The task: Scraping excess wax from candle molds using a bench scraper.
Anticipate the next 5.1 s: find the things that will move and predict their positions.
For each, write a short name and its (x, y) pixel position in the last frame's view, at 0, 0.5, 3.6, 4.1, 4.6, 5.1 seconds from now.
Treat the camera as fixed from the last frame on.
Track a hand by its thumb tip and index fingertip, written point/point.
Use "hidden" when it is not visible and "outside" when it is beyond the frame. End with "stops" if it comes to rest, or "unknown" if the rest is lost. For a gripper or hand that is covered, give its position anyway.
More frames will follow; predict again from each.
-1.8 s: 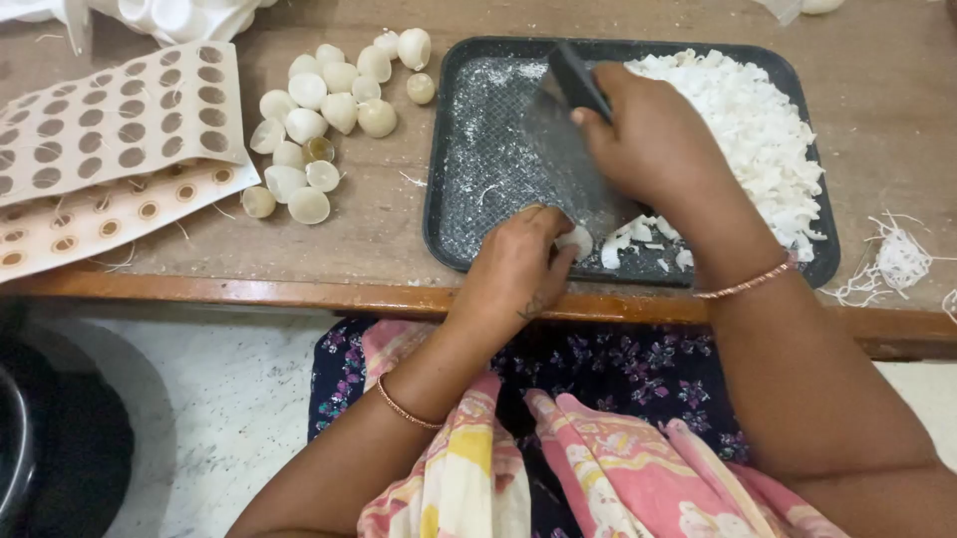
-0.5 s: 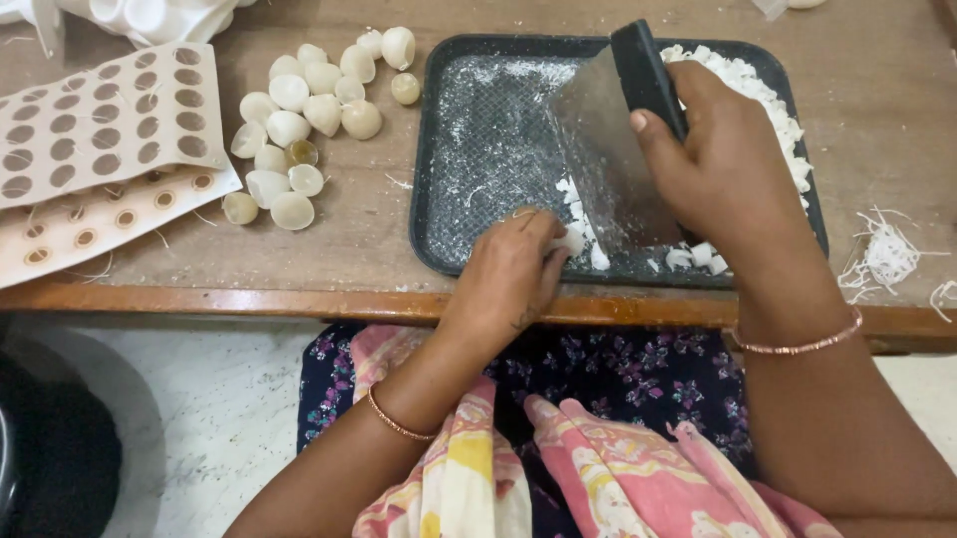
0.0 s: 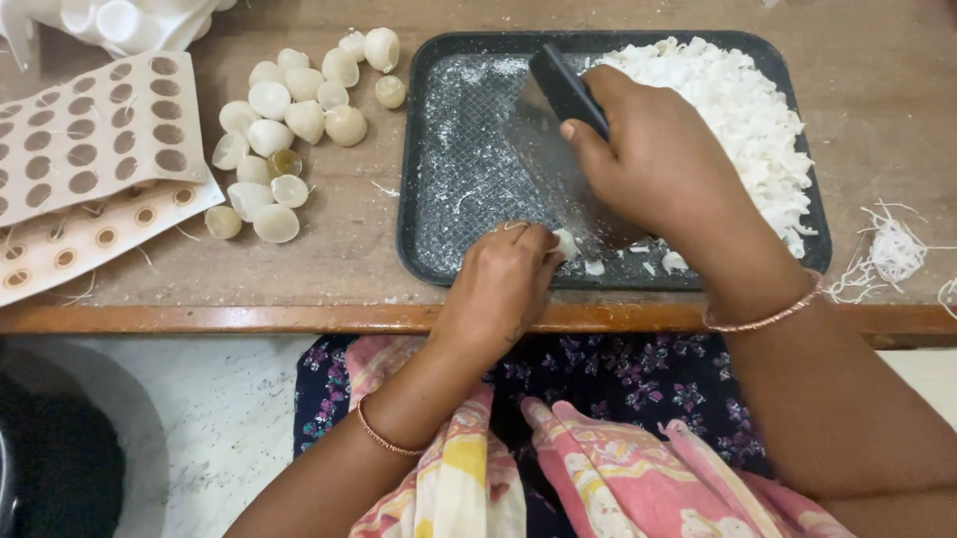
metal bench scraper with black handle: (565, 146) (540, 158) (621, 184) stops
small white wax candle piece: (562, 244) (567, 250) (572, 254) (578, 251) (581, 254) (582, 258)
left hand: (556, 253)/(550, 246) (562, 260)/(552, 251) (568, 265)/(551, 256) (570, 263)/(560, 251) (573, 264)/(559, 256) (579, 267)/(562, 254)
right hand: (569, 126)/(593, 118) (531, 126)/(548, 110) unknown

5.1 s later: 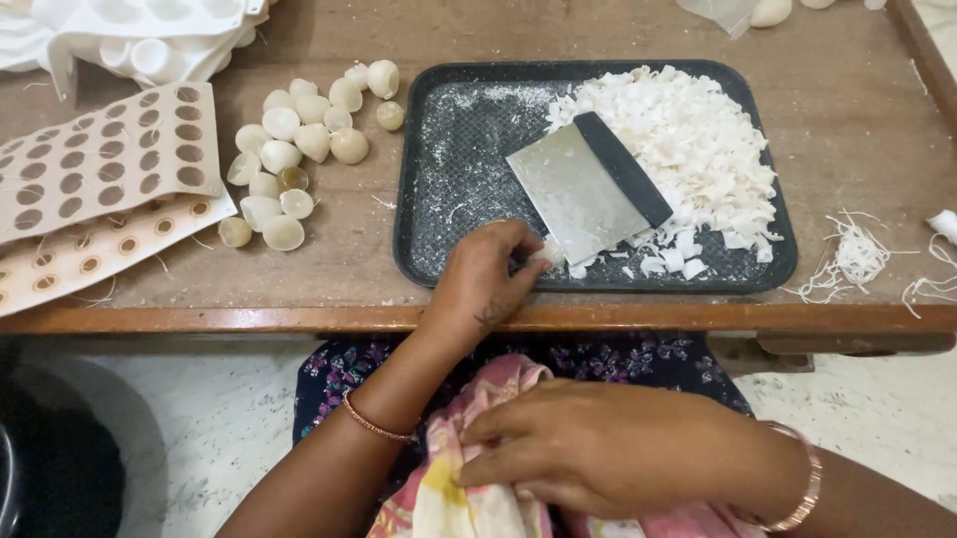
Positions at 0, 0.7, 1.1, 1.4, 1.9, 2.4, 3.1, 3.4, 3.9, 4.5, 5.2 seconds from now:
metal bench scraper with black handle: (586, 187) (576, 183) (576, 187) (607, 171) (565, 167) (534, 162) (492, 159) (586, 147) (546, 158) (535, 153) (540, 162)
right hand: (518, 495)/(461, 468) (607, 194)/(651, 158) (627, 208)/(654, 146) (649, 195)/(660, 151) (603, 205)/(612, 162) (565, 208)/(579, 152) (523, 193)/(526, 150) (604, 177)/(625, 123) (573, 204)/(587, 150) (561, 194)/(576, 141) (564, 207)/(585, 158)

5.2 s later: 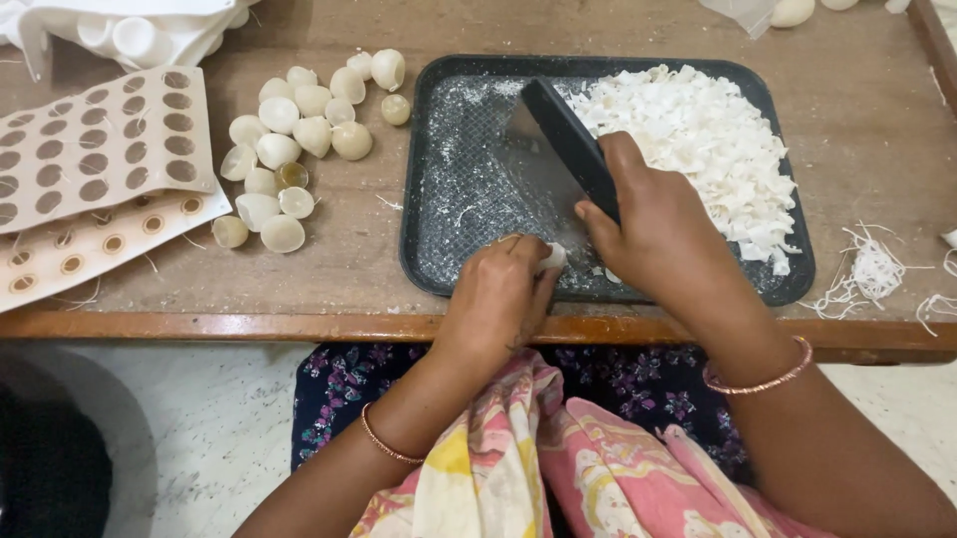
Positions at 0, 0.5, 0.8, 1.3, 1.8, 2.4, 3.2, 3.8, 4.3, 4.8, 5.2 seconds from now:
metal bench scraper with black handle: (559, 161) (531, 161) (513, 157) (552, 155) (695, 143) (613, 189) (604, 202) (596, 152) (574, 189) (596, 173) (588, 171)
small white wax candle piece: (553, 257) (550, 252) (550, 263) (556, 257) (551, 251) (560, 253) (565, 260) stops
left hand: (555, 266)/(541, 261) (552, 261)/(539, 257) (553, 264)/(538, 257) (558, 266)/(546, 254) (553, 260)/(546, 235) (555, 267)/(557, 233) (560, 270)/(557, 251) (566, 269)/(558, 257) stops
right hand: (580, 207)/(604, 158) (561, 201)/(584, 168) (546, 200)/(561, 166) (578, 197)/(588, 162) (719, 171)/(756, 150) (632, 213)/(655, 210) (651, 246)/(669, 225) (614, 195)/(650, 141) (601, 225)/(605, 169) (612, 207)/(643, 150) (606, 208)/(635, 159)

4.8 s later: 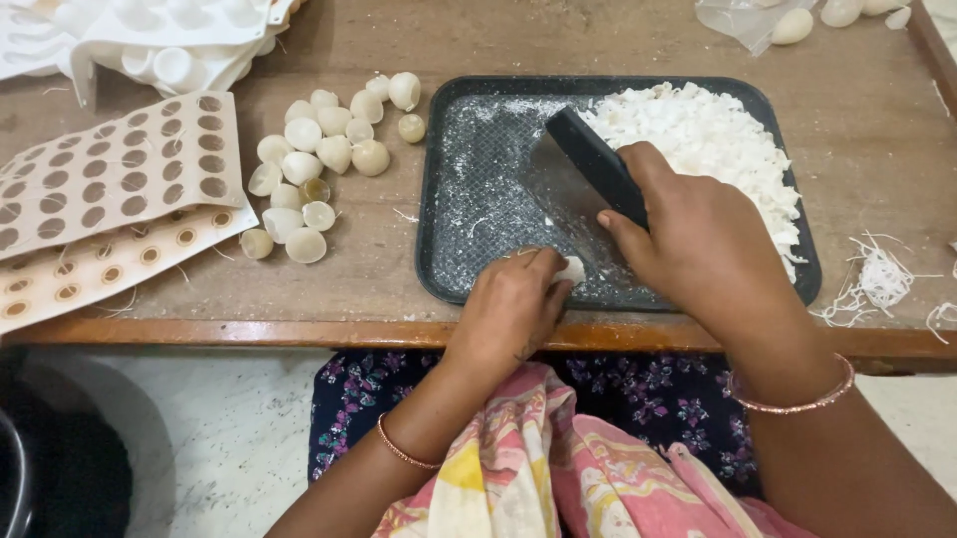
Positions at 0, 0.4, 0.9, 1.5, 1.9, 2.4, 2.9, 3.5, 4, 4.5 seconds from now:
metal bench scraper with black handle: (591, 187) (583, 185) (558, 178) (549, 165) (546, 167) (530, 167) (561, 171) (631, 166) (568, 177) (516, 175)
left hand: (569, 281)/(559, 270) (568, 281)/(558, 270) (567, 283)/(556, 273) (564, 280)/(555, 271) (561, 280)/(553, 269) (560, 282)/(552, 270) (562, 274)/(553, 267) (560, 275)/(556, 243) (561, 275)/(551, 262) (556, 279)/(545, 263)
right hand: (607, 219)/(635, 165) (601, 220)/(628, 173) (585, 217)/(603, 170) (571, 195)/(589, 155) (572, 199)/(596, 162) (547, 204)/(567, 169) (580, 209)/(608, 166) (646, 184)/(677, 148) (589, 211)/(620, 162) (545, 210)/(563, 167)

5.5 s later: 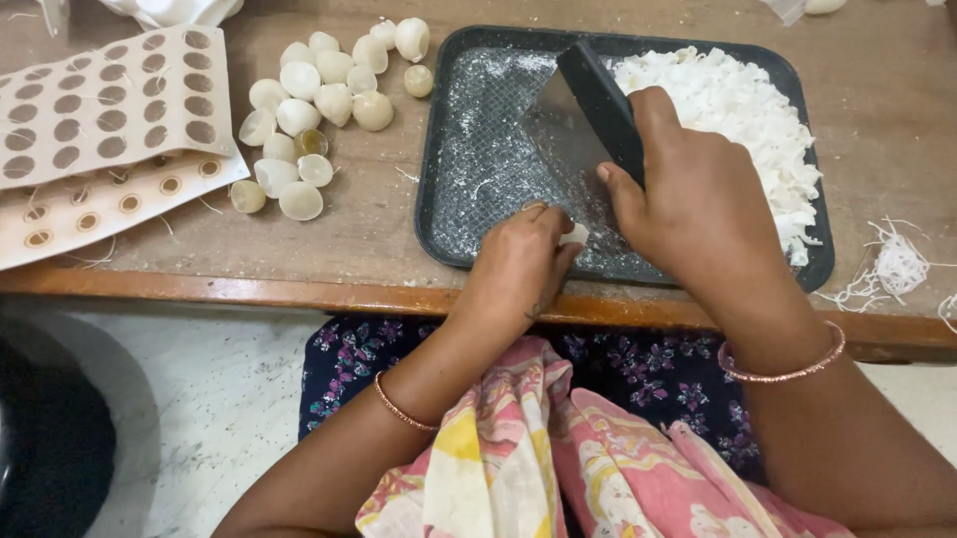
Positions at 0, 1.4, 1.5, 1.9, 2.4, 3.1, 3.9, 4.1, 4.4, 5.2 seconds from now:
metal bench scraper with black handle: (583, 131) (580, 129) (573, 128) (541, 138) (601, 128) (550, 129) (666, 136) (608, 135) (589, 143) (585, 155)
right hand: (607, 172)/(645, 130) (603, 173)/(638, 134) (598, 169)/(632, 127) (566, 169)/(589, 131) (621, 171)/(658, 127) (575, 162)/(599, 126) (683, 154)/(729, 124) (625, 175)/(665, 130) (610, 179)/(644, 136) (608, 188)/(641, 136)

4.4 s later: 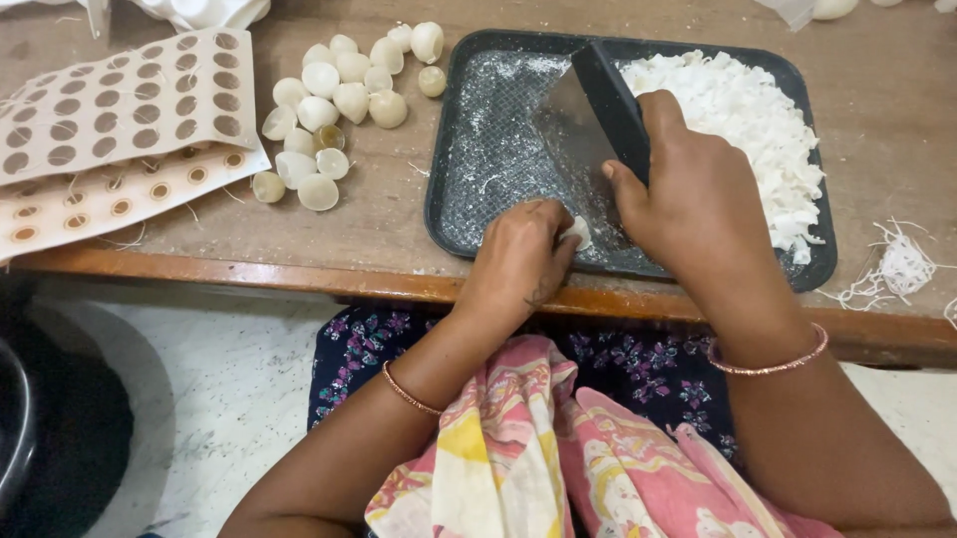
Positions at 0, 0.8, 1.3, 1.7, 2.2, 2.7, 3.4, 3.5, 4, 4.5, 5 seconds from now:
metal bench scraper with black handle: (591, 131) (587, 143) (530, 134) (628, 140) (581, 133) (530, 137) (619, 139) (605, 139) (556, 137) (602, 133) (598, 143)
right hand: (611, 166)/(643, 124) (609, 175)/(640, 124) (558, 164)/(573, 126) (647, 156)/(680, 119) (605, 173)/(638, 132) (560, 174)/(573, 141) (636, 168)/(676, 126) (624, 172)/(662, 128) (583, 171)/(606, 131) (620, 157)/(647, 116) (618, 181)/(654, 139)

